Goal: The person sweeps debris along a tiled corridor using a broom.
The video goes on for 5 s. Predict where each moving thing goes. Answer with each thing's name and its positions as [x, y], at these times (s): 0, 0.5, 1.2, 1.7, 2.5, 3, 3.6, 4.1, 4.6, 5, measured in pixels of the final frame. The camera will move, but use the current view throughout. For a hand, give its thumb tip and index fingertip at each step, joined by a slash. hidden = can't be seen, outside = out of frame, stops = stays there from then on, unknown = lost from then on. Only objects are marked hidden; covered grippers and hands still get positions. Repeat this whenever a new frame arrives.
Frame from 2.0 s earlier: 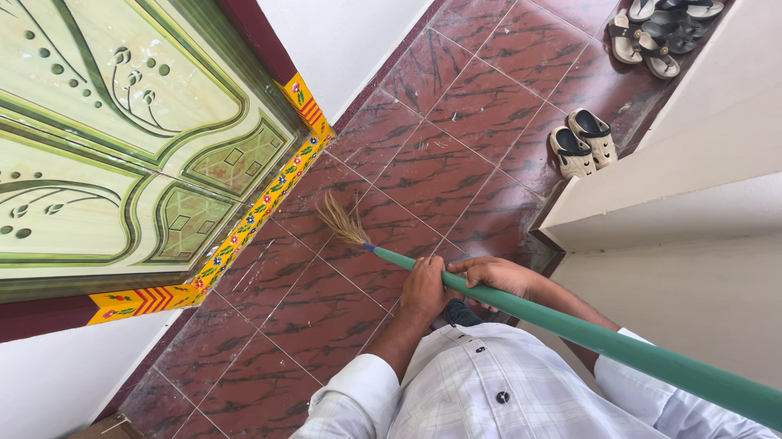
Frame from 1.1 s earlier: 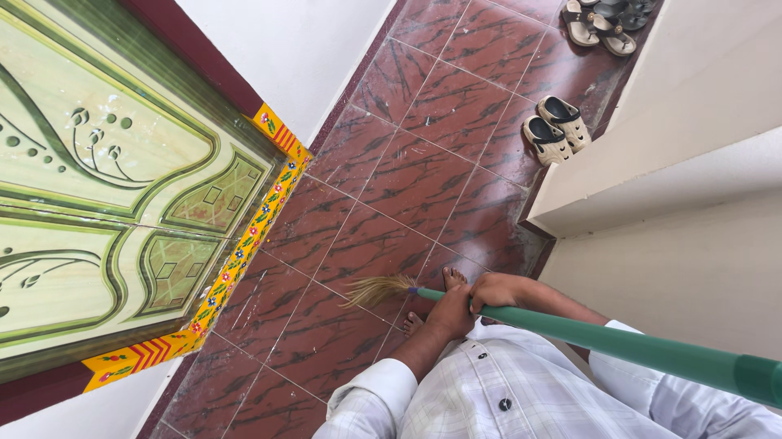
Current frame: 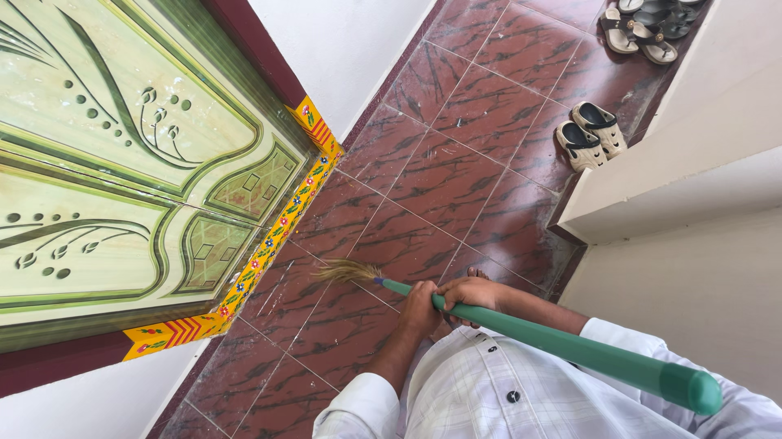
grass broom with green handle: [470, 312] [455, 312] [423, 288] [407, 254] [386, 211] [375, 206] [357, 204] [366, 196] [383, 165] [397, 158]
left hand: [440, 304]/[435, 296] [418, 297]/[411, 288] [400, 292]/[390, 287] [382, 269]/[375, 262] [366, 221]/[358, 213] [356, 219]/[352, 201] [345, 217]/[330, 198] [350, 206]/[342, 186] [369, 170]/[360, 154] [380, 163]/[375, 144]
right hand: [448, 302]/[435, 295] [434, 309]/[412, 294] [405, 285]/[388, 280] [381, 272]/[374, 254] [345, 205]/[350, 199] [332, 196]/[341, 185] [308, 190]/[321, 185] [330, 179]/[329, 175] [352, 143]/[350, 131] [369, 134]/[369, 127]

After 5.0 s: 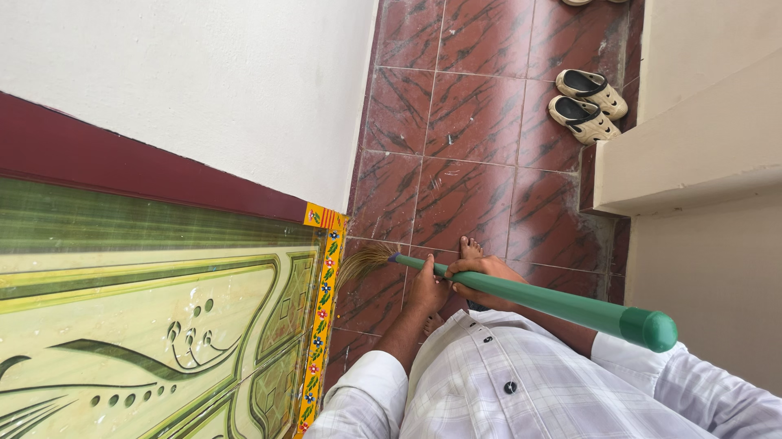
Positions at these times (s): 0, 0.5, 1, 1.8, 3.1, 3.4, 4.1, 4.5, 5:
grass broom with green handle: [479, 282] [486, 275] [507, 249] [583, 175] [588, 183] [590, 173] [621, 132] [571, 134] [571, 116]
left hand: [449, 278]/[428, 253] [459, 271]/[432, 245] [475, 239]/[453, 216] [542, 182]/[525, 158] [549, 187]/[540, 168] [544, 174]/[535, 152] [567, 140]/[551, 130] [540, 160]/[522, 156] [532, 137]/[516, 129]
right hand: [456, 289]/[449, 277] [464, 279]/[457, 266] [489, 248]/[483, 235] [582, 181]/[574, 167] [581, 179]/[574, 167] [577, 164]/[571, 150] [618, 128]/[606, 113] [567, 133]/[553, 128] [559, 108]/[547, 102]

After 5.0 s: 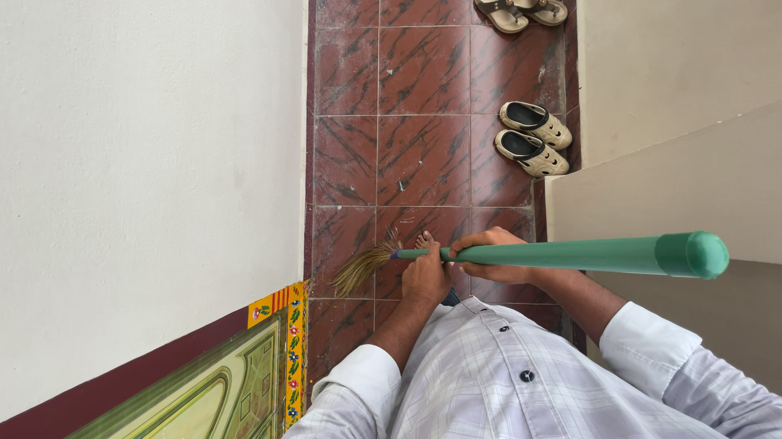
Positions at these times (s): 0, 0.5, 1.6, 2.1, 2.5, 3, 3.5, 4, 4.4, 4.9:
grass broom with green handle: [483, 255] [475, 210] [461, 198] [463, 209] [463, 169] [454, 128] [445, 182] [464, 172] [488, 116] [497, 134]
left hand: [452, 264]/[437, 252] [441, 211]/[426, 190] [445, 227]/[433, 217] [441, 230]/[427, 216] [434, 190]/[430, 179] [427, 157]/[418, 140] [400, 194]/[408, 203] [418, 176]/[427, 179] [443, 120]/[436, 131] [456, 161]/[463, 163]
right hand: [463, 269]/[452, 256] [453, 222]/[444, 204] [443, 190]/[431, 204] [436, 219]/[444, 229] [440, 170]/[433, 181] [439, 126]/[418, 141] [419, 178]/[410, 185] [436, 169]/[428, 178] [474, 105]/[456, 122] [474, 140]/[482, 147]

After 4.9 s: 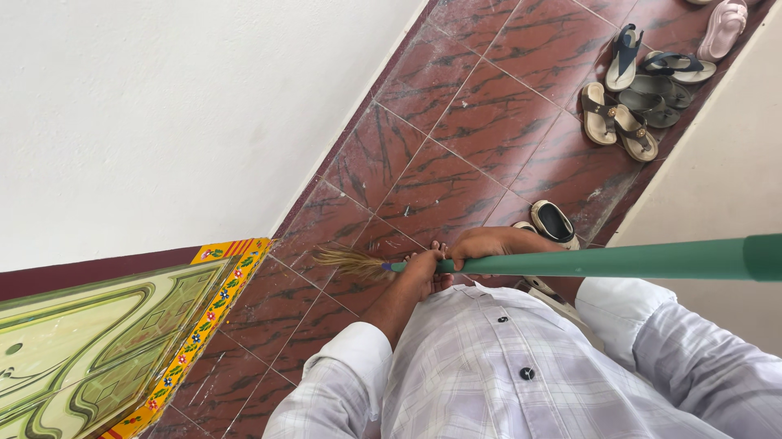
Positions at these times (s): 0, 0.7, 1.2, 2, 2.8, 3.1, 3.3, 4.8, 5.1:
grass broom with green handle: [486, 265] [495, 244] [451, 243] [471, 154] [473, 160] [506, 127] [525, 103] [575, 101] [570, 104]
left hand: [442, 255]/[447, 260] [447, 215]/[449, 224] [407, 228]/[412, 235] [435, 148]/[432, 157] [437, 144]/[433, 156] [469, 116]/[447, 130] [487, 91]/[464, 106] [524, 117]/[513, 102] [524, 122]/[516, 112]
right hand: [458, 265]/[461, 274] [476, 243]/[451, 238] [424, 240]/[423, 246] [461, 142]/[437, 149] [447, 143]/[443, 154] [486, 107]/[478, 121] [509, 78]/[495, 96] [577, 84]/[546, 98] [557, 94]/[530, 107]

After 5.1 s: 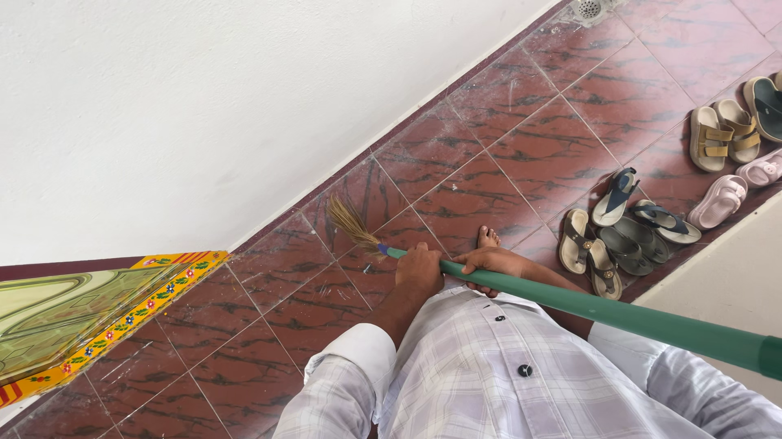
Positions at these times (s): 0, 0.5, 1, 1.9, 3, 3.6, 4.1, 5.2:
grass broom with green handle: [483, 277] [534, 248] [508, 258] [478, 277] [535, 250] [593, 234] [595, 213] [599, 212]
left hand: [440, 275]/[438, 262] [510, 241]/[512, 218] [472, 260]/[471, 242] [458, 287]/[447, 271] [510, 259]/[496, 240] [565, 231]/[564, 213] [561, 219]/[547, 201] [561, 196]/[563, 193]
right hand: [467, 269]/[451, 262] [526, 240]/[505, 227] [490, 246]/[467, 246] [471, 279]/[452, 282] [534, 244]/[514, 252] [594, 228]/[578, 233] [589, 205]/[561, 207] [596, 198]/[585, 205]

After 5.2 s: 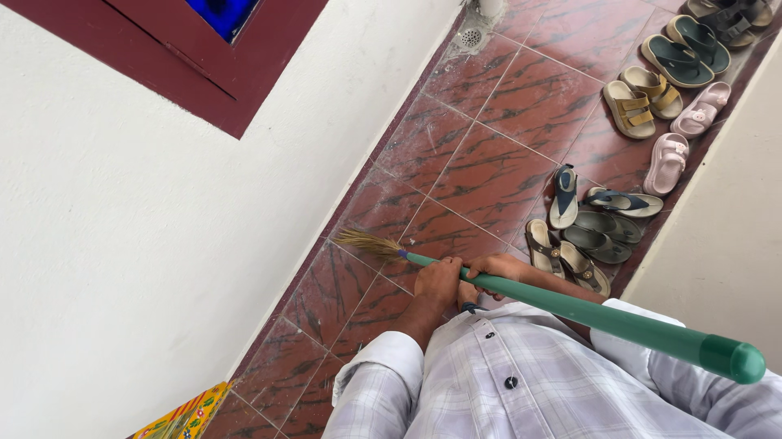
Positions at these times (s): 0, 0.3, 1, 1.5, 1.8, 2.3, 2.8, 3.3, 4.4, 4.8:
grass broom with green handle: [489, 282] [498, 268] [509, 251] [490, 268] [484, 277] [505, 247] [521, 253] [517, 292] [522, 297] [546, 281]
left hand: [454, 275]/[456, 269] [460, 266]/[463, 255] [478, 237]/[476, 231] [458, 278]/[453, 266] [457, 280]/[451, 262] [469, 237]/[473, 221] [489, 243]/[491, 227] [483, 293]/[483, 277] [491, 298]/[486, 282] [513, 285]/[508, 267]
right hand: [475, 276]/[472, 281] [480, 258]/[477, 269] [501, 243]/[488, 242] [479, 262]/[462, 263] [466, 264]/[465, 277] [492, 229]/[479, 223] [516, 245]/[500, 231] [505, 283]/[493, 297] [513, 308]/[507, 298] [528, 276]/[522, 280]

